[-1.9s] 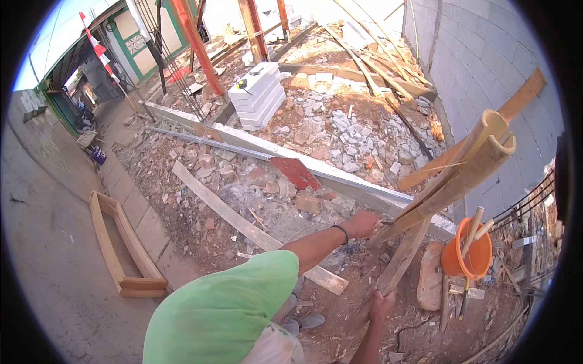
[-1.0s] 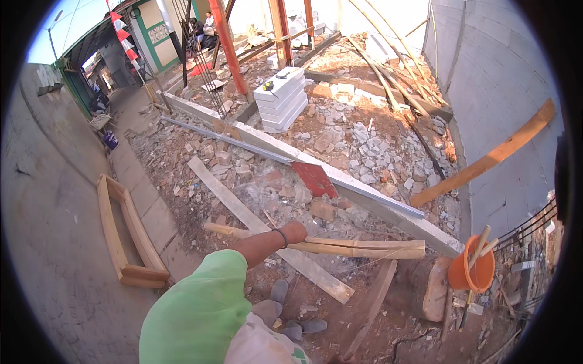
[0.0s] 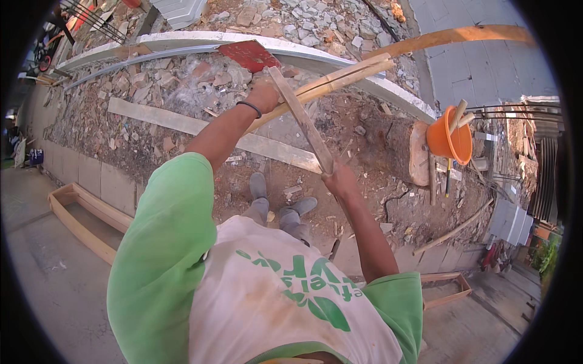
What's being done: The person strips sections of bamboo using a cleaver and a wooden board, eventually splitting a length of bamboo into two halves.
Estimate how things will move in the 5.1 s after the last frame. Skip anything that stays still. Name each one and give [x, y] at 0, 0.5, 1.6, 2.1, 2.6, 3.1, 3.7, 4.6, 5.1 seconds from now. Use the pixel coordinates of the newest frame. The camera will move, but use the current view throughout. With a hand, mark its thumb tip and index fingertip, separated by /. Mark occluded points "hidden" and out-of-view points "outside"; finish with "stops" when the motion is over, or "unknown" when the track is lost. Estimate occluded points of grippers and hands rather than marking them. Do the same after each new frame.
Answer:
bamboo length, split into a half: [305, 94] [300, 91] [392, 93] [414, 118] [424, 172] [414, 163] [394, 66] [390, 81] [391, 90]
steel cleaver: hidden [271, 93] [356, 77] [357, 110] [363, 147] [356, 117] [347, 86] [346, 94] [352, 98]
short wooden board: [314, 141] [315, 127] [416, 165] [400, 173] [434, 189] [429, 174] [514, 188] [410, 134] [458, 170]
left hand: [269, 103]/[267, 102] [261, 93]/[259, 92] [344, 77]/[336, 73] [348, 115]/[342, 101] [353, 169]/[363, 135] [350, 148]/[354, 133] [337, 88]/[329, 81] [335, 96]/[330, 90] [340, 99]/[336, 96]
right hand: [327, 173]/[337, 158] [324, 166]/[336, 153] [392, 194]/[399, 185] [390, 179]/[392, 176] [417, 197]/[422, 194] [414, 181]/[413, 180] [509, 179]/[515, 178] [392, 158]/[407, 153] [394, 182]/[403, 175]

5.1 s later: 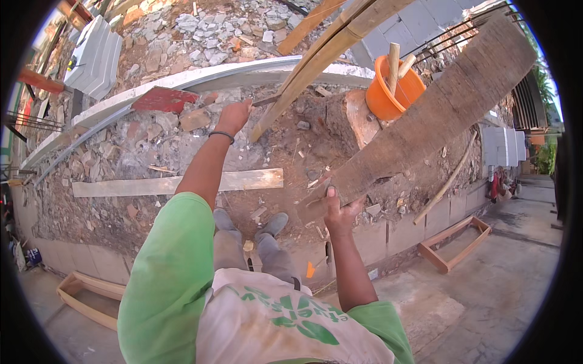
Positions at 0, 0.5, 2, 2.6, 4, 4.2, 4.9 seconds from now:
bamboo length, split into a half: [305, 71] [270, 66] [261, 75] [282, 79] [277, 88] [285, 79] [285, 81]
steel cleaver: [264, 101] [241, 92] [236, 112] [248, 114] [255, 111] [259, 110] [262, 107]
short wooden board: [414, 136] [411, 152] [380, 109] [339, 139] [306, 139] [345, 142] [333, 82]
left hand: [250, 108]/[246, 106] [230, 100]/[226, 96] [224, 120]/[220, 116] [237, 117]/[236, 115] [243, 116]/[241, 115] [248, 115]/[247, 116] [252, 111]/[252, 112]
right hand: [327, 187]/[342, 172] [331, 205]/[353, 184] [363, 109]/[382, 96] [318, 169]/[327, 161] [297, 159]/[306, 152] [313, 141]/[323, 128] [320, 96]/[340, 79]

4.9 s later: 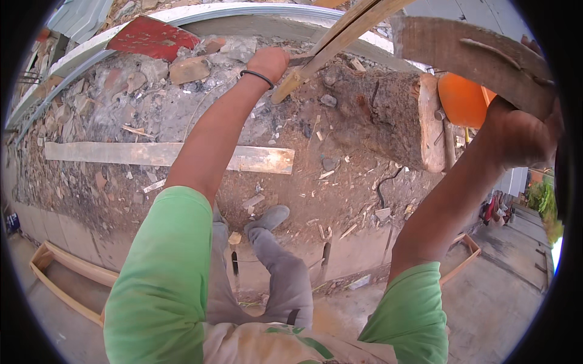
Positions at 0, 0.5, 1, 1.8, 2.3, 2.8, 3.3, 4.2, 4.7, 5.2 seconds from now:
bamboo length, split into a half: [342, 35] [392, 47] [304, 22] [194, 26] [148, 74] [132, 104] [190, 148] [61, 146] hidden hidden
steel cleaver: [298, 62] [306, 71] [262, 62] [224, 87] [197, 99] [180, 123] [233, 162] hidden hidden hidden
short wooden board: [483, 59] [350, 113] [501, 101] [280, 145] [363, 111] [288, 149] [322, 164] [325, 187] stops
left hand: [281, 64]/[281, 65] [286, 70]/[283, 69] [257, 71]/[242, 65] [217, 95]/[211, 85] [194, 106]/[188, 102] [182, 135]/[177, 140] [234, 170]/[231, 177] [72, 173]/[81, 156] unknown
right hand: [465, 69]/[480, 59] [340, 158]/[354, 147] [518, 129]/[527, 129] [287, 154]/[289, 149] [355, 115]/[371, 109] [283, 171]/[291, 164] [306, 160]/[320, 154] [56, 165]/[53, 119] unknown

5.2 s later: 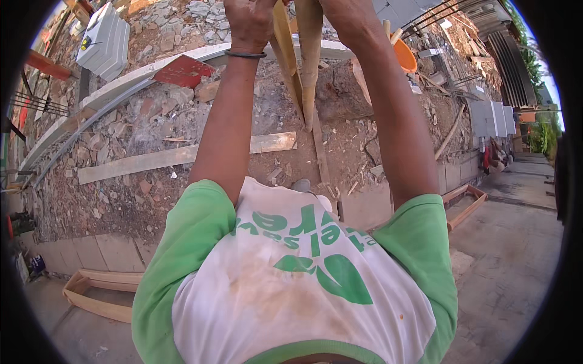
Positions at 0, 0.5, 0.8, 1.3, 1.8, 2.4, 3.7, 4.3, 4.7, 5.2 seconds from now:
bamboo length, split into a half: [286, 55] [284, 41] [254, 83] [230, 81] [217, 156] [268, 178] [209, 186] [202, 100] [231, 75] [236, 69]
split bamboo half: [310, 55] [293, 51] [268, 86] [404, 111] [403, 177] [414, 184] [210, 116] [247, 104] stops
orange bucket with tools: [404, 56] [404, 56] [404, 56] [404, 56] [404, 56] [404, 56] [404, 56] [404, 56] [386, 59] [408, 78]
left hand: outside outside outside [130, 46]/[139, 40] [111, 191]/[121, 181] [142, 266]/[120, 207] [147, 275]/[141, 265] [75, 120]/[78, 109] [96, 21]/[93, 24] outside/[94, 3]
right hand: outside outside outside [506, 100]/[497, 90] [493, 235]/[492, 217] [480, 232]/[481, 212] [158, 166]/[137, 126] [399, 98]/[398, 100] [401, 65]/[396, 70] [417, 99]/[416, 99]

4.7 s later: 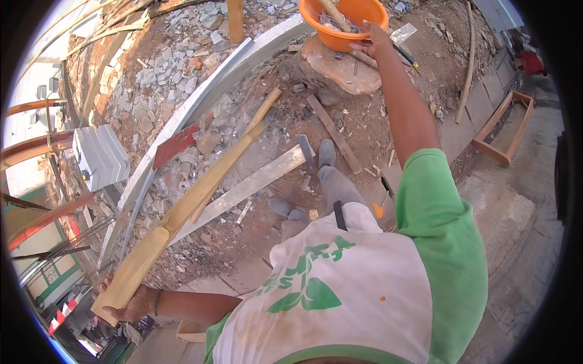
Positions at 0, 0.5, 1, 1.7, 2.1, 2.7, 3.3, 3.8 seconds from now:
bamboo length, split into a half: [182, 211] [179, 211] [191, 158] [182, 170] [195, 181] [201, 177] [209, 205] [220, 252]
orange bucket with tools: [343, 22] [385, 34] [469, 103] [408, 72] [412, 63] [412, 63] [412, 63] hidden
wooden-handled hammer: [363, 58] [363, 58] [363, 58] [363, 58] [363, 58] [364, 60] [380, 68] [380, 68]
left hand: [104, 309]/[96, 289] [93, 306]/[85, 287] [46, 230]/[46, 207] unknown
right hand: [365, 21]/[365, 29] [409, 61]/[409, 59] [469, 129]/[469, 129] [406, 81]/[405, 82] [422, 67]/[421, 67] [377, 80]/[382, 71] [368, 120]/[369, 110] [314, 170]/[321, 171]

